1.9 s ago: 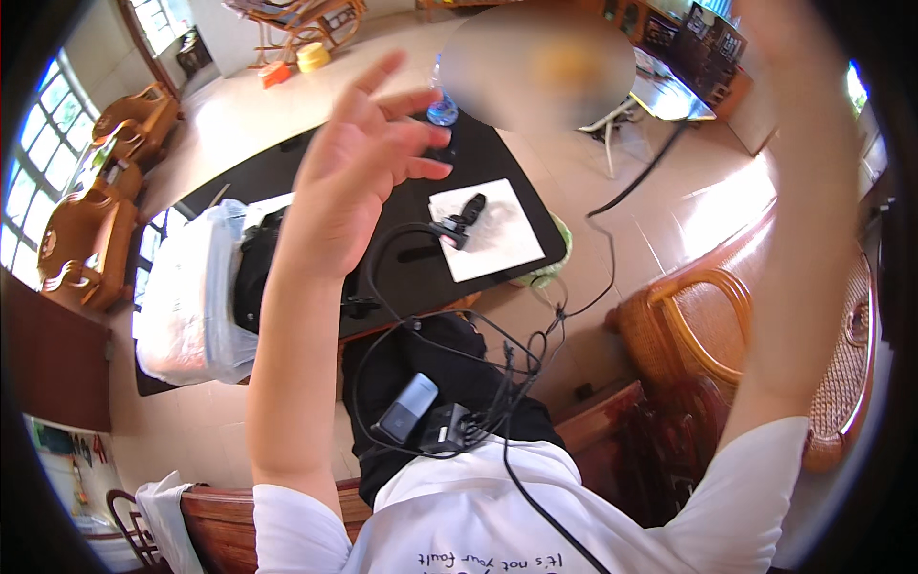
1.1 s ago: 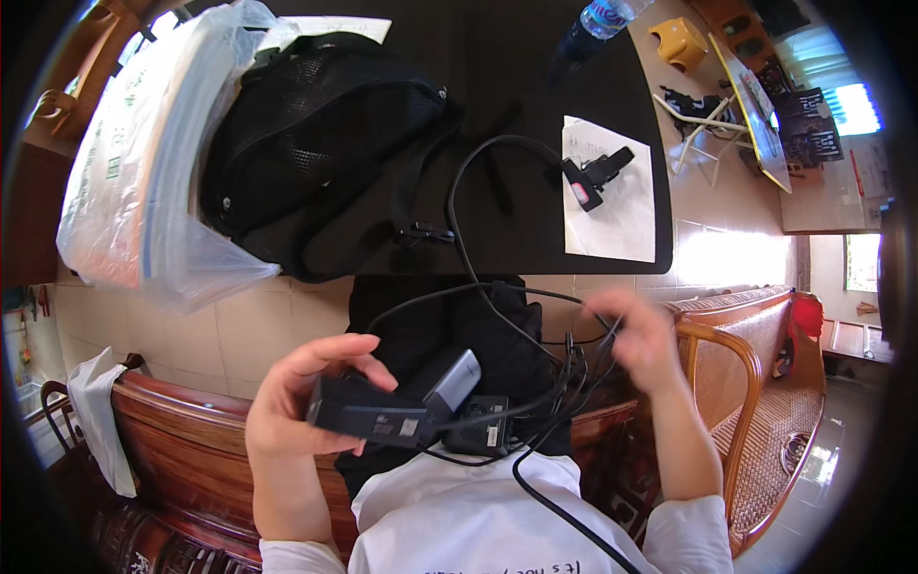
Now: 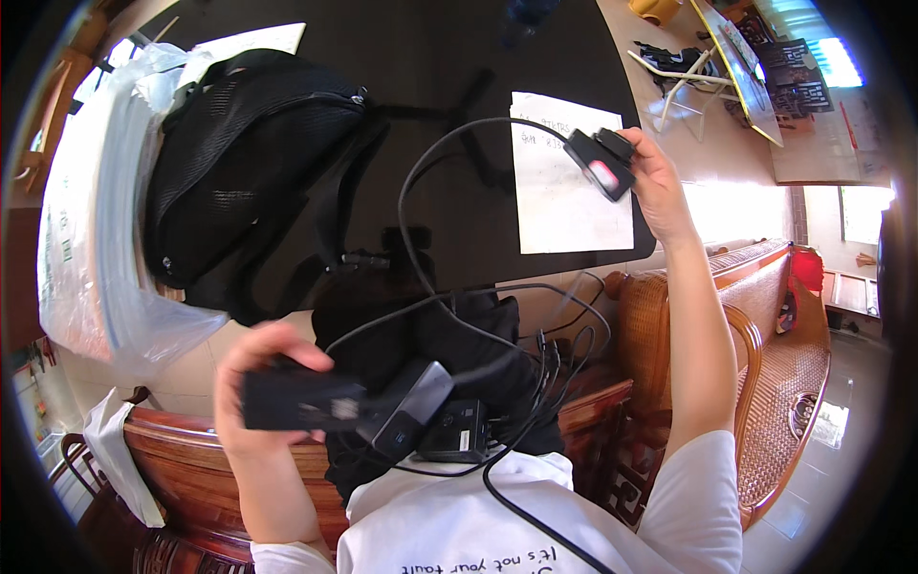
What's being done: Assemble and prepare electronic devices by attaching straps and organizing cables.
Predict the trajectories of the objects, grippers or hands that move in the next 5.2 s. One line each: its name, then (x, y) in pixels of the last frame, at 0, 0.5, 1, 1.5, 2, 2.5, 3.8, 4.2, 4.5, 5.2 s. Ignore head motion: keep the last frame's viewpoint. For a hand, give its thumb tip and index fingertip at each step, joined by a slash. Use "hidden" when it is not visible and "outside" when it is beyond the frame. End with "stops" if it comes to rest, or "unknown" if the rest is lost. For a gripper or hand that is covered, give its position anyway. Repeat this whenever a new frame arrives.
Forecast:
black wrist camera with QR label and strap: (301, 400) hidden hidden (514, 365) (678, 536) outside outside (501, 503) (529, 513) (515, 526)
black wrist camera with pink label and strap: (600, 162) (594, 182) (610, 205) stops
tangled black cables: (548, 366) (548, 366) (520, 371) (626, 433) (629, 535) outside (549, 418) stops
right hand: (613, 163)/(606, 139) (612, 176)/(613, 144) (507, 291)/(497, 291) (662, 371)/(713, 289) (646, 514)/(650, 475) unknown

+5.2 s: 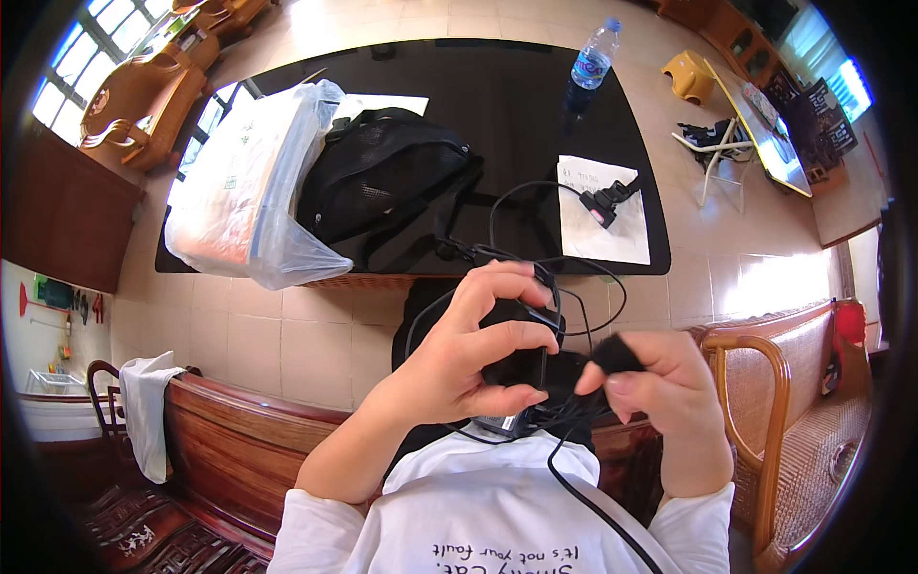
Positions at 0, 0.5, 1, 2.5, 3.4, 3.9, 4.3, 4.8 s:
black wrist camera with QR label and strap: (519, 344) (552, 358) (546, 350) (567, 338) (552, 359) (567, 365) (571, 325) (549, 326)
left hand: (539, 402)/(540, 348) (547, 405)/(571, 352) (554, 412)/(565, 339) (539, 359)/(535, 344) (549, 378)/(583, 322) (549, 366)/(583, 324) (553, 326)/(578, 265) (519, 315)/(556, 267)
right hand: (616, 381)/(595, 392) (591, 387)/(593, 393) (570, 380)/(562, 395) (559, 387)/(563, 330) (585, 339)/(584, 323) (603, 387)/(596, 369) (600, 352)/(604, 348) (587, 326)/(615, 307)

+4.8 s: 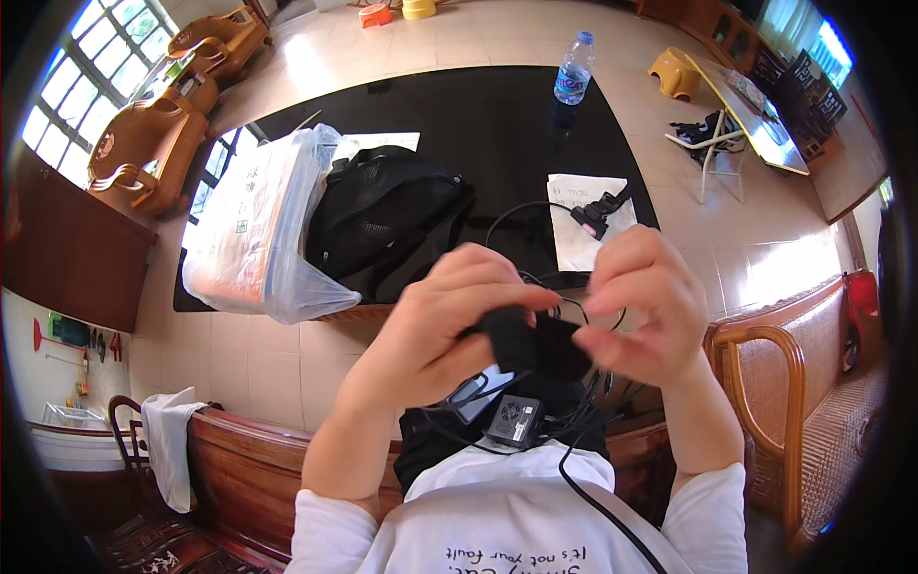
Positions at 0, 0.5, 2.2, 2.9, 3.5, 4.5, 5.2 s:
black wrist camera with QR label and strap: (528, 342) (537, 275) (547, 292) (531, 312) (494, 295) (554, 306) (525, 287)
left hand: (501, 334)/(532, 287) (518, 327)/(508, 305) (553, 331)/(566, 320) (519, 342)/(544, 302) (534, 396)/(551, 327) (597, 282)/(633, 192) (599, 211)/(488, 112)
right hand: (564, 338)/(587, 318) (550, 279)/(565, 279) (585, 327)/(589, 312) (560, 390)/(556, 375) (528, 403)/(543, 373) (558, 358)/(563, 353) (569, 307)/(569, 314)

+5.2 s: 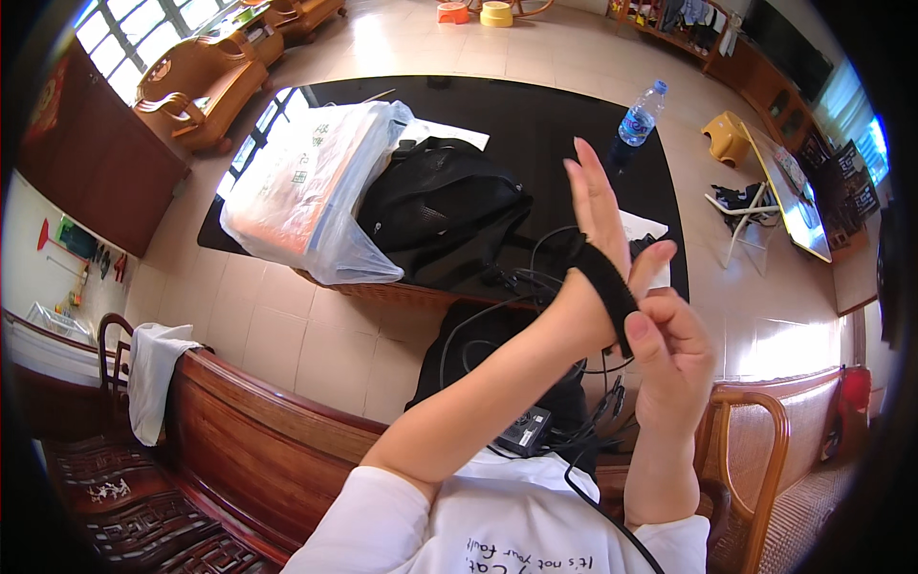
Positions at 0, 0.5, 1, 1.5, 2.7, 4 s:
black wrist camera with QR label and strap: (588, 294) (596, 339) (588, 329) (515, 347) (538, 369) (134, 327)
left hand: (656, 246)/(594, 138) (663, 299)/(667, 278) (649, 267)/(647, 247) (641, 280)/(632, 276) (521, 134)/(534, 122) (116, 140)/(128, 120)
right hand: (623, 319)/(619, 326) (574, 381)/(569, 388) (584, 372)/(595, 371) (504, 368)/(524, 363) (499, 410)/(519, 347) (653, 318)/(651, 321)

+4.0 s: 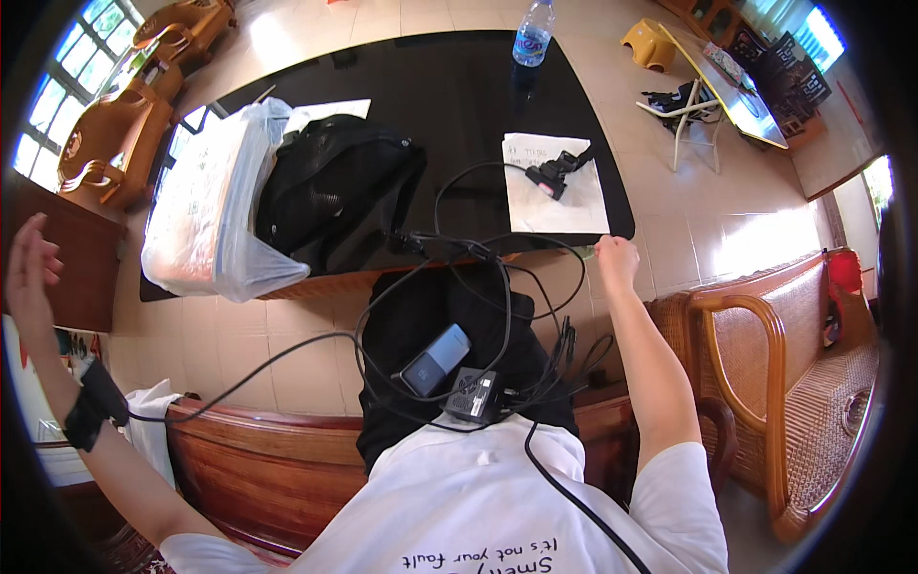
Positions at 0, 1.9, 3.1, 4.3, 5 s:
black wrist camera with QR label and strap: (100, 397) (285, 464) (390, 448) (343, 442) (368, 451)
black wrist camera with pink label and strap: (548, 177) hidden (467, 272) (511, 290) (484, 298)
left hand: (36, 242)/(41, 220) (363, 293)/(325, 155) (465, 317)/(455, 237) (486, 371)/(475, 355) (512, 397)/(520, 380)

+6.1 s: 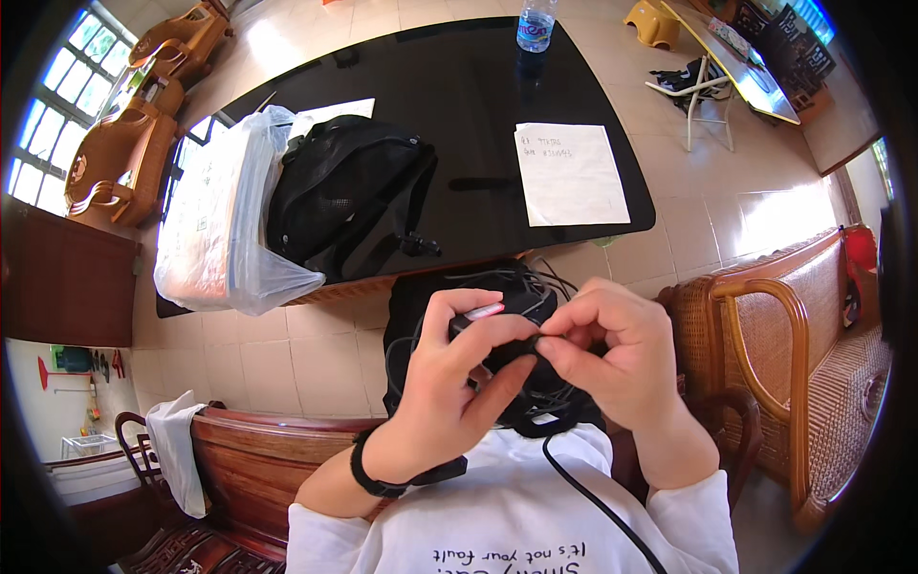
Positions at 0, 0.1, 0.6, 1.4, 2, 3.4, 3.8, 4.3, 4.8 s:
black wrist camera with QR label and strap: (433, 471) (441, 473) (427, 450) (420, 442) (408, 447) (398, 455) (409, 455) (422, 440) (411, 410)
black wrist camera with pink label and strap: (495, 327) (507, 346) (472, 317) (473, 279) (495, 302) (456, 355) (461, 323) (481, 287) (547, 239)
left hand: (521, 361)/(530, 337) (528, 367)/(540, 343) (499, 319)/(494, 292) (496, 336)/(494, 318) (501, 367)/(491, 331) (493, 377)/(477, 339) (484, 332)/(462, 304) (491, 282)/(482, 260) (508, 192)/(537, 203)
right hand: (547, 351)/(547, 324) (516, 336)/(524, 312) (484, 307)/(488, 290) (521, 326)/(520, 343) (512, 351)/(537, 331) (574, 313)/(574, 306) (516, 391)/(512, 383) (532, 336)/(518, 331) (687, 280)/(654, 236)

